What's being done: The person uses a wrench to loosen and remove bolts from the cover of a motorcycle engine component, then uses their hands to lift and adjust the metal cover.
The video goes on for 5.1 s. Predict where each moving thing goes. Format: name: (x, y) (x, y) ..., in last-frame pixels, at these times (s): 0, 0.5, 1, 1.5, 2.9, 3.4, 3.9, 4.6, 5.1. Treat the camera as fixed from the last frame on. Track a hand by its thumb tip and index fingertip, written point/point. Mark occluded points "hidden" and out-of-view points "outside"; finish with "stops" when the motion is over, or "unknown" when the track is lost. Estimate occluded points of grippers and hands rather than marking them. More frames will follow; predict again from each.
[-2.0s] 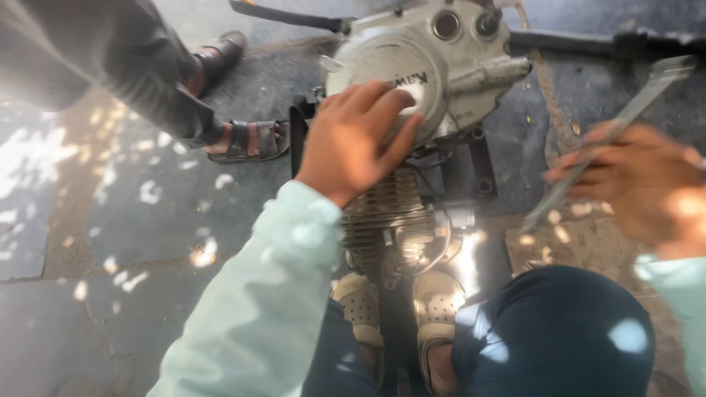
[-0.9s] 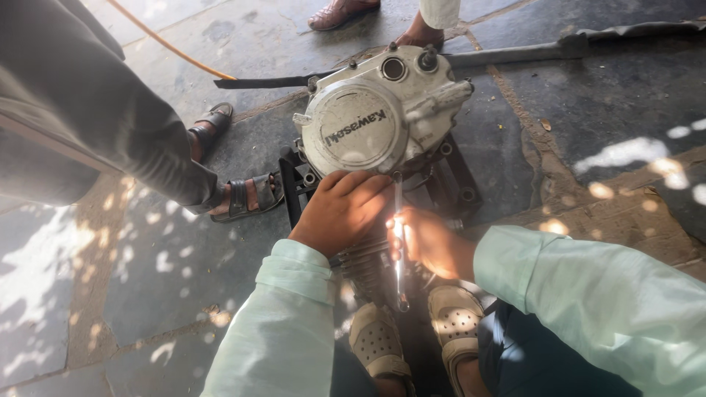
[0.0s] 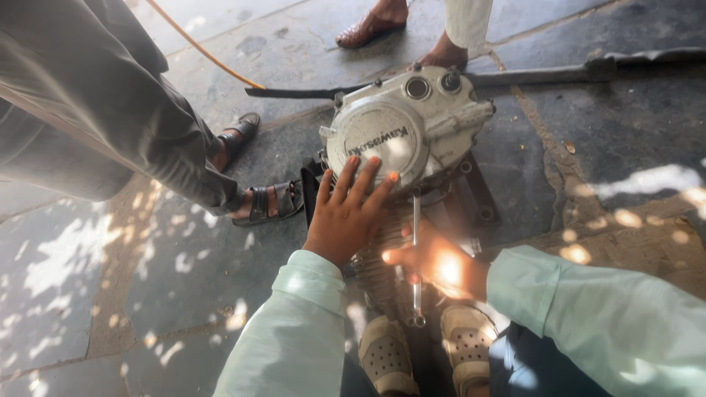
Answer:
silver ring wrench: (417, 256) (451, 202) (434, 196) (447, 201) outside outside outside (623, 210) (457, 224)
left hand: (379, 215)/(391, 177) (380, 211)/(380, 167) (201, 145)/(214, 96) (73, 121)/(131, 112) (527, 363)/(512, 337) outside outside outside (437, 311)/(437, 307)
right hand: (388, 254)/(401, 232) (440, 224)/(437, 205) (420, 200)/(433, 201) (434, 207)/(443, 203) outside outside outside (687, 187)/(627, 171) (443, 210)/(438, 206)

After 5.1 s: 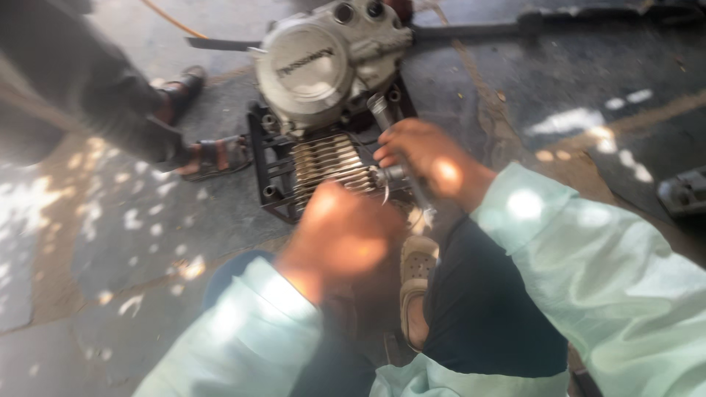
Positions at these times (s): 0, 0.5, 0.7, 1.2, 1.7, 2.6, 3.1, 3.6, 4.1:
silver ring wrench: (402, 158) (374, 200) (378, 193) (388, 186) (439, 134) (451, 151) (424, 165) (493, 112) (445, 147)
left hand: (378, 232)/(378, 230) (341, 116)/(341, 101) (338, 111)/(340, 100) (331, 114)/(332, 103) (360, 139)/(374, 126) (364, 144)/(377, 127) (364, 141)/(385, 127) (371, 137)/(378, 131) (375, 141)/(379, 129)
right hand: (388, 143)/(384, 142) (372, 164)/(368, 171) (377, 161)/(368, 167) (380, 154)/(370, 162) (425, 130)/(426, 134) (433, 134)/(431, 145) (418, 135)/(415, 152) (472, 100)/(484, 121) (431, 131)/(431, 150)

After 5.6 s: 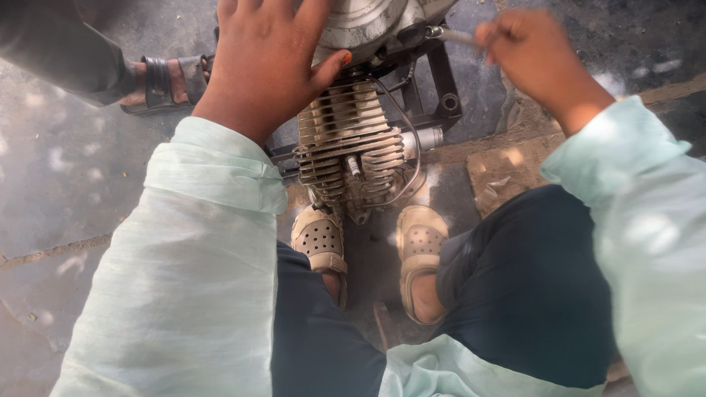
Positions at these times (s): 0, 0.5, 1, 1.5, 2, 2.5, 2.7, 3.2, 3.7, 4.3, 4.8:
silver ring wrench: (496, 46) (457, 125) (314, 152) (328, 147) (323, 152) (468, 87) (396, 133) (305, 154) (383, 79) (420, 46) (393, 67)
right hand: (475, 40)/(478, 66) (437, 95)/(442, 125) (315, 130)/(307, 138) (325, 123)/(317, 133) (297, 172)/(303, 152) (443, 104)/(457, 100) (385, 131)/(388, 142) (308, 133)/(296, 143) (377, 89)/(392, 90) (416, 42)/(422, 52) (389, 60)/(402, 69)

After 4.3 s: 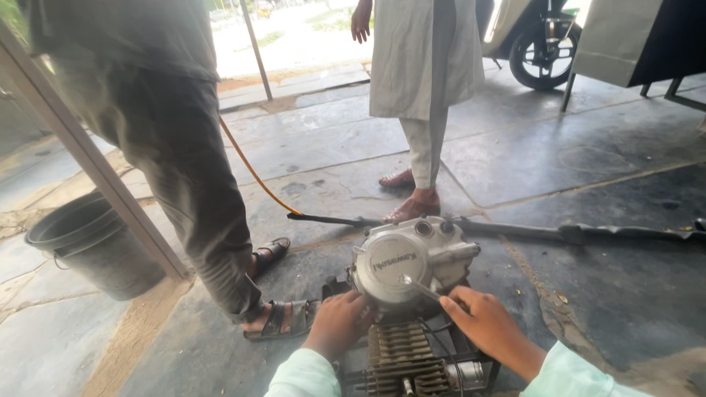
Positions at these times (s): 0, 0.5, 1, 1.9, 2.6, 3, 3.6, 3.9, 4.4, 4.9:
silver ring wrench: (447, 302) (434, 312) (435, 318) (430, 322) (431, 321) (430, 316) (419, 318) (416, 315) (430, 322) (436, 331)
right hand: (443, 300)/(449, 305) (430, 308)/(441, 314) (426, 311)/(439, 319) (423, 317)/(437, 324) (427, 316)/(439, 323) (427, 312)/(438, 318) (407, 311)/(413, 326) (406, 304)/(409, 320) (429, 319)/(433, 336) (430, 333)/(432, 338)

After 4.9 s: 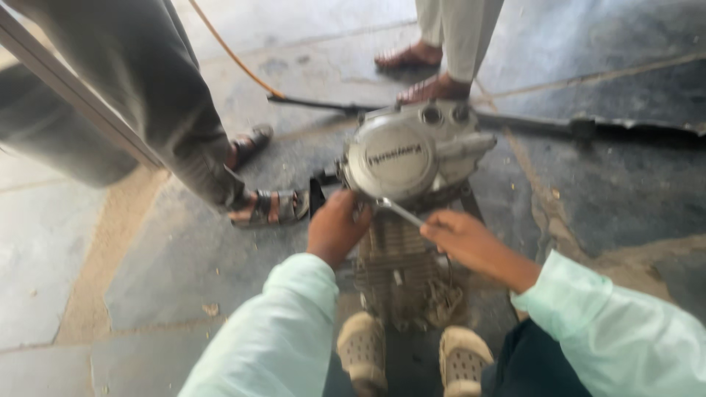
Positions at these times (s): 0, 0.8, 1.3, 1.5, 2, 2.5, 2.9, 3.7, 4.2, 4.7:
silver ring wrench: (428, 228) (393, 265) (369, 263) (368, 263) (425, 211) (420, 209) (515, 156) (528, 185) (546, 177) (501, 210)
left hand: (370, 209)/(360, 204) (360, 206)/(357, 204) (368, 205)/(361, 201) (366, 202)/(354, 203) (363, 210)/(356, 204) (367, 212)/(358, 208) (368, 205)/(356, 208) (371, 202)/(355, 205) (356, 209)/(342, 211) (352, 211)/(339, 209)
right hand: (423, 230)/(423, 234) (388, 261)/(385, 258) (369, 248)/(365, 249) (371, 246)/(367, 252) (428, 211)/(424, 220) (425, 205)/(418, 216) (509, 152)/(508, 176) (504, 173)/(520, 193) (552, 146)/(547, 186) (482, 188)/(504, 221)

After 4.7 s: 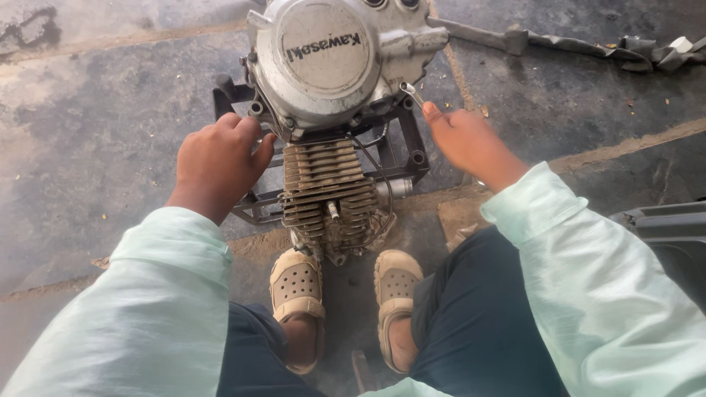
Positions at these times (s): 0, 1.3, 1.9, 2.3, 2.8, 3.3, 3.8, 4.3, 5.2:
silver ring wrench: (443, 130) (422, 137) (427, 154) (437, 139) (427, 135) (442, 101) (434, 69) (439, 75) (352, 207)
left hand: (270, 136)/(252, 135) (372, 147)/(374, 118) (378, 124)/(393, 96) (369, 128)/(401, 93) (374, 130)/(386, 102) (366, 136)/(379, 106) (371, 121)/(374, 100) (377, 136)/(389, 103) (328, 113)/(346, 77)
right hand: (425, 105)/(444, 142) (416, 119)/(422, 161) (410, 135)/(419, 162) (425, 121)/(432, 149) (412, 123)/(418, 142) (427, 110)/(432, 107) (419, 86)/(434, 62) (435, 98)/(434, 79) (348, 186)/(349, 186)

